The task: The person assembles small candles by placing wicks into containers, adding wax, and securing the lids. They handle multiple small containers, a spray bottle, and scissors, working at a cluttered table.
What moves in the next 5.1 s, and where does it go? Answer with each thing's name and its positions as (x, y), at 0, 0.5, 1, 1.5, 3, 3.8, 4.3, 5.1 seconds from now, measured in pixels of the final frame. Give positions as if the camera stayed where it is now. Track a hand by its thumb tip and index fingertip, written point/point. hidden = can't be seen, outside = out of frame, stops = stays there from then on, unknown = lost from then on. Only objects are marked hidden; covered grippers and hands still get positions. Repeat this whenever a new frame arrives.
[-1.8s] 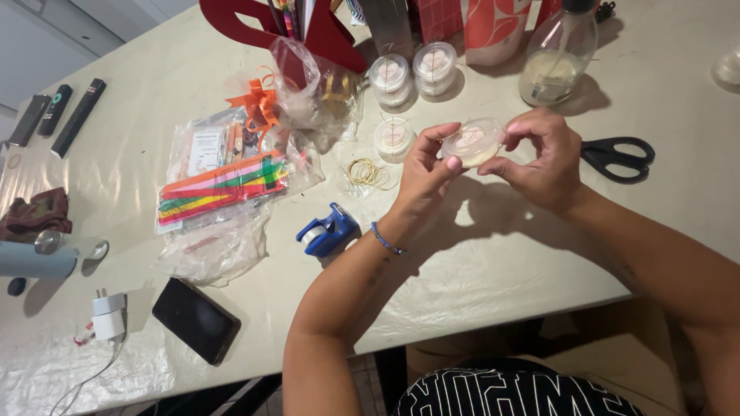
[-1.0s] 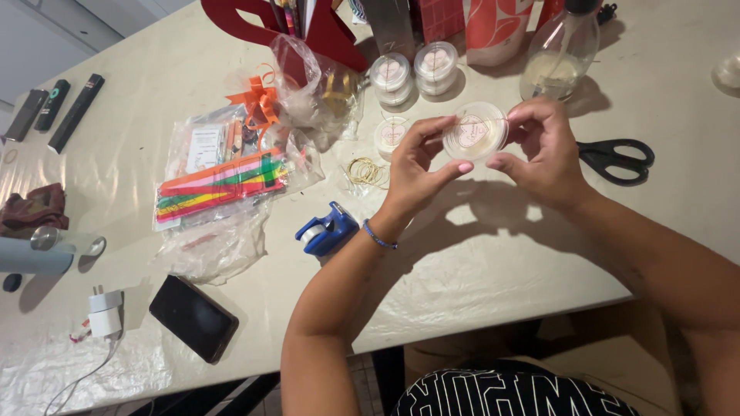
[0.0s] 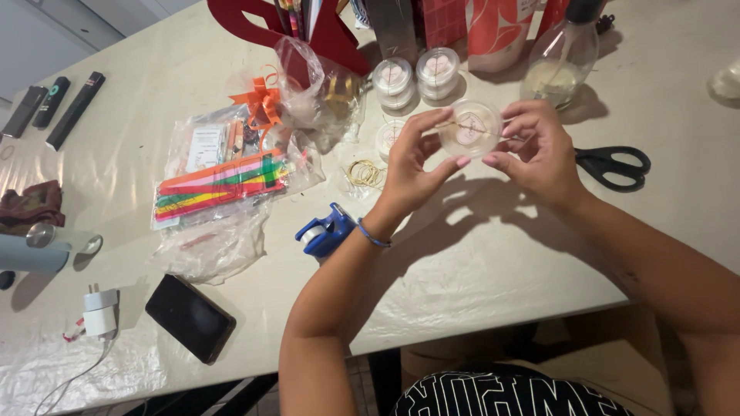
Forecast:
small clear candle container with wick: (469, 131) (461, 155) (471, 168) (472, 173) (470, 178) (470, 179) (470, 174) (470, 192)
left hand: (470, 159)/(448, 111) (449, 157)/(451, 121) (472, 185)/(467, 140) (467, 198)/(465, 143) (479, 204)/(470, 147) (481, 181)/(468, 169) (476, 207)/(468, 138) (461, 159)/(455, 165)
right hand: (486, 156)/(508, 135) (473, 156)/(481, 144) (484, 157)/(484, 139) (484, 164)/(482, 146) (483, 172)/(476, 133) (480, 168)/(478, 134) (483, 164)/(482, 128) (479, 182)/(468, 155)

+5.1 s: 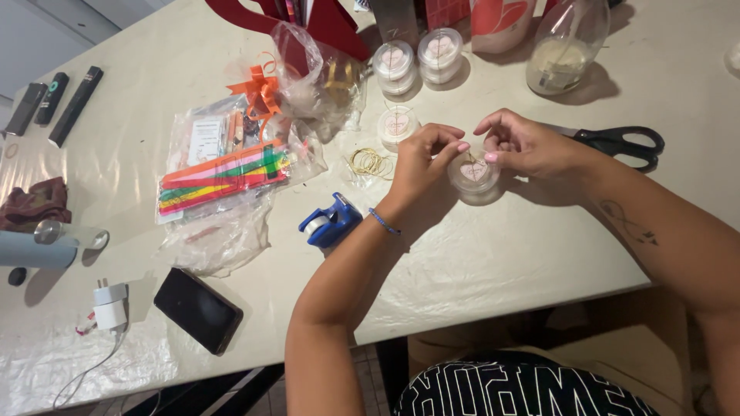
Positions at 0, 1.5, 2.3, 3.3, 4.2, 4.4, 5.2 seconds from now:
small clear candle container with wick: (475, 176) (472, 146) (472, 146) (472, 146) (484, 138) (489, 147) (499, 156)
blue tape dispenser: (331, 223) (353, 209) (414, 178) (394, 172) stops
left hand: (466, 141)/(459, 148) (348, 224)/(342, 192) (404, 198)/(408, 168) (472, 182)/(469, 147) (493, 154)/(487, 128) (493, 162)/(496, 138) (487, 169)/(495, 146)
right hand: (484, 165)/(473, 137) (473, 179)/(469, 161) (436, 169)/(444, 162) (521, 137)/(500, 67) (541, 137)/(530, 138) (535, 137)/(521, 136) (525, 157)/(525, 116)

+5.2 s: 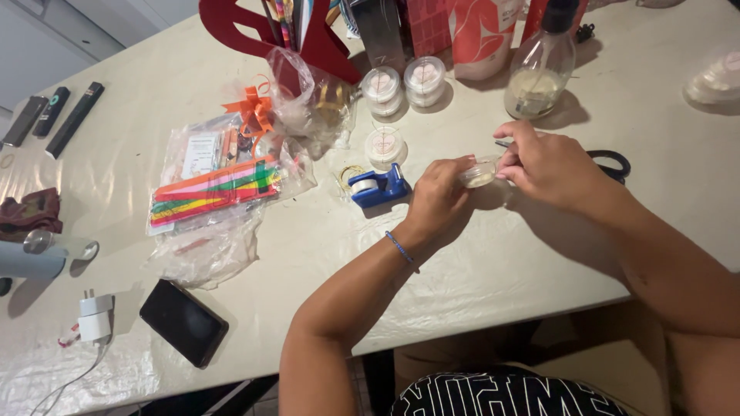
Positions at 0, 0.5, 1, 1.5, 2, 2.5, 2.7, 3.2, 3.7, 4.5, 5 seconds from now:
small clear candle container with wick: (480, 173) (480, 172) (480, 173) (480, 179) (480, 174) (475, 158) (483, 131) (488, 136) (482, 140) stops
left hand: (467, 186)/(474, 163) (471, 185)/(474, 165) (471, 185)/(472, 167) (476, 189)/(478, 172) (488, 193)/(480, 166) (480, 187)/(471, 145) (372, 98)/(368, 76) (390, 100)/(376, 94) (359, 131)/(388, 75) (398, 100)/(368, 77) (379, 129)/(379, 83)
right hand: (503, 175)/(502, 137) (505, 176)/(502, 140) (496, 178)/(506, 137) (493, 187)/(495, 145) (506, 178)/(494, 141) (487, 179)/(477, 155) (488, 149)/(493, 122) (491, 152)/(495, 130) (490, 154)/(492, 134) (487, 160)/(490, 137) (487, 160)/(493, 136)

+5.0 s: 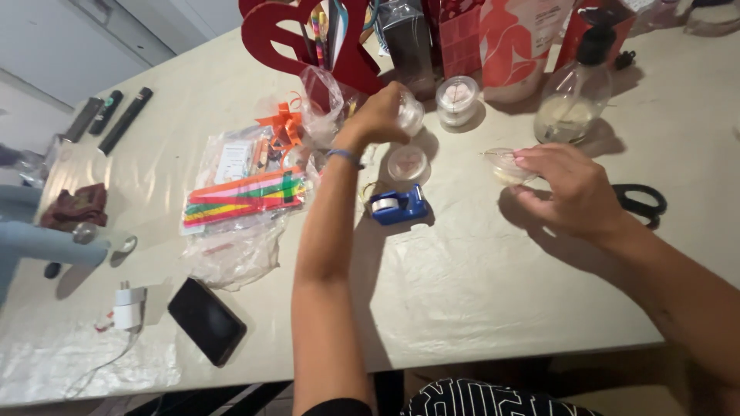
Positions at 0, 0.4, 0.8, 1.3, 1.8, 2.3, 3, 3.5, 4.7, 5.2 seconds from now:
small clear candle container with wick: (509, 165) (505, 168) (505, 169) (502, 167) (512, 158) (524, 149) (519, 152) (519, 152) (534, 130) (538, 133)
stack of small clear lidded containers: (407, 114) (376, 162) (394, 112) (410, 108) (397, 111) stops
stack of small clear lidded containers: (458, 101) (458, 101) (458, 101) (458, 101) (468, 93) (453, 98) (421, 151) (420, 150) (459, 101) (446, 112)
left hand: (404, 144)/(408, 99) (371, 201)/(409, 143) (399, 144)/(396, 95) (434, 130)/(380, 79) (488, 94)/(445, 78) (463, 132)/(440, 91) (398, 191)/(445, 135) (393, 192)/(442, 135) (470, 126)/(445, 83) (470, 124)/(480, 102)
right hand: (512, 184)/(520, 161) (513, 186)/(518, 161) (511, 188)/(515, 166) (511, 189)/(513, 163) (522, 179)/(525, 157) (526, 170)/(537, 151) (529, 170)/(535, 146) (527, 170)/(534, 148) (545, 147)/(549, 134) (547, 156)/(552, 146)

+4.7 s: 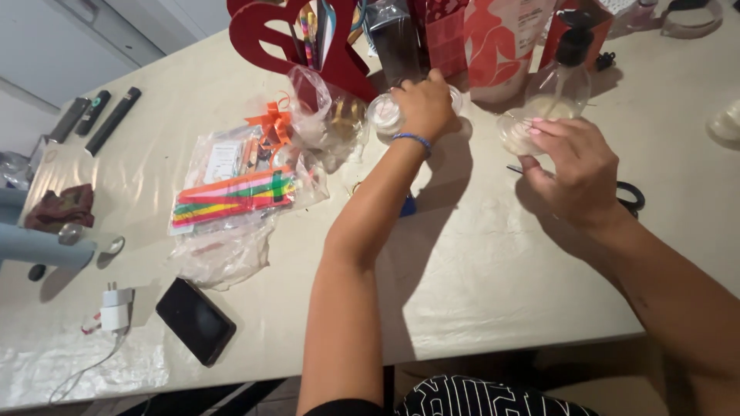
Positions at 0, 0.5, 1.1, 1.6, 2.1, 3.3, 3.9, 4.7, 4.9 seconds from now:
small clear candle container with wick: (521, 132) (525, 135) (484, 170) (492, 184) (490, 193) (491, 184) (442, 148) (397, 140) (396, 145)
stack of small clear lidded containers: (449, 103) (435, 113) stops
left hand: (460, 128)/(435, 85) (459, 126)/(469, 104) (472, 181)/(472, 148) (478, 192)/(478, 162) (491, 220)/(492, 167) (481, 222)/(481, 163) (395, 155)/(388, 148) stops
right hand: (532, 148)/(536, 136) (534, 157)/(539, 148) (490, 201)/(498, 139) (497, 206)/(488, 155) (495, 191)/(481, 166) (495, 180)/(488, 173) (453, 139)/(455, 138) (413, 127)/(414, 124) (407, 131)/(413, 127)

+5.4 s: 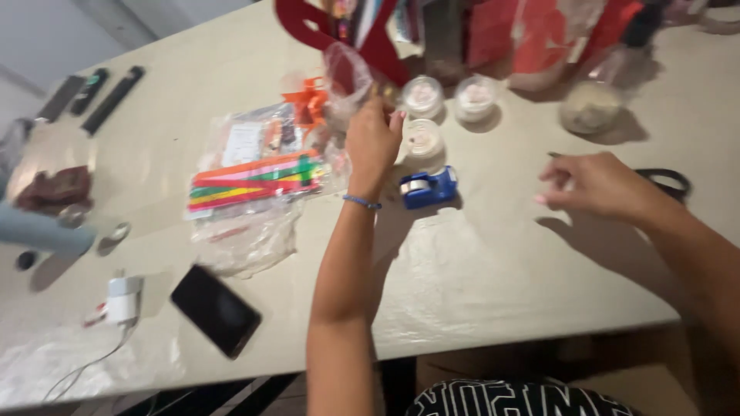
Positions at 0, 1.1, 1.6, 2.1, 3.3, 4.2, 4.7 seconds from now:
blue tape dispenser: (429, 188) (394, 202) (367, 214) stops
small clear lidded wax container: hidden (551, 171) (496, 155) (506, 173) (509, 197) (501, 203) (499, 204)
small clear lidded wax container: hidden (549, 182) (493, 172) (506, 189) (478, 140) stops
left hand: (400, 114)/(391, 116) (440, 197)/(440, 192) (484, 197)/(463, 157) (516, 208)/(482, 147) (547, 232)/(526, 187) (537, 227)/(516, 208) (530, 220)/(509, 210)
right hand: (539, 200)/(544, 183) (539, 201)/(523, 147) (500, 192)/(497, 108) (528, 188)/(508, 140) (501, 196)/(517, 190) (496, 204)/(529, 198) (492, 203)/(522, 208)

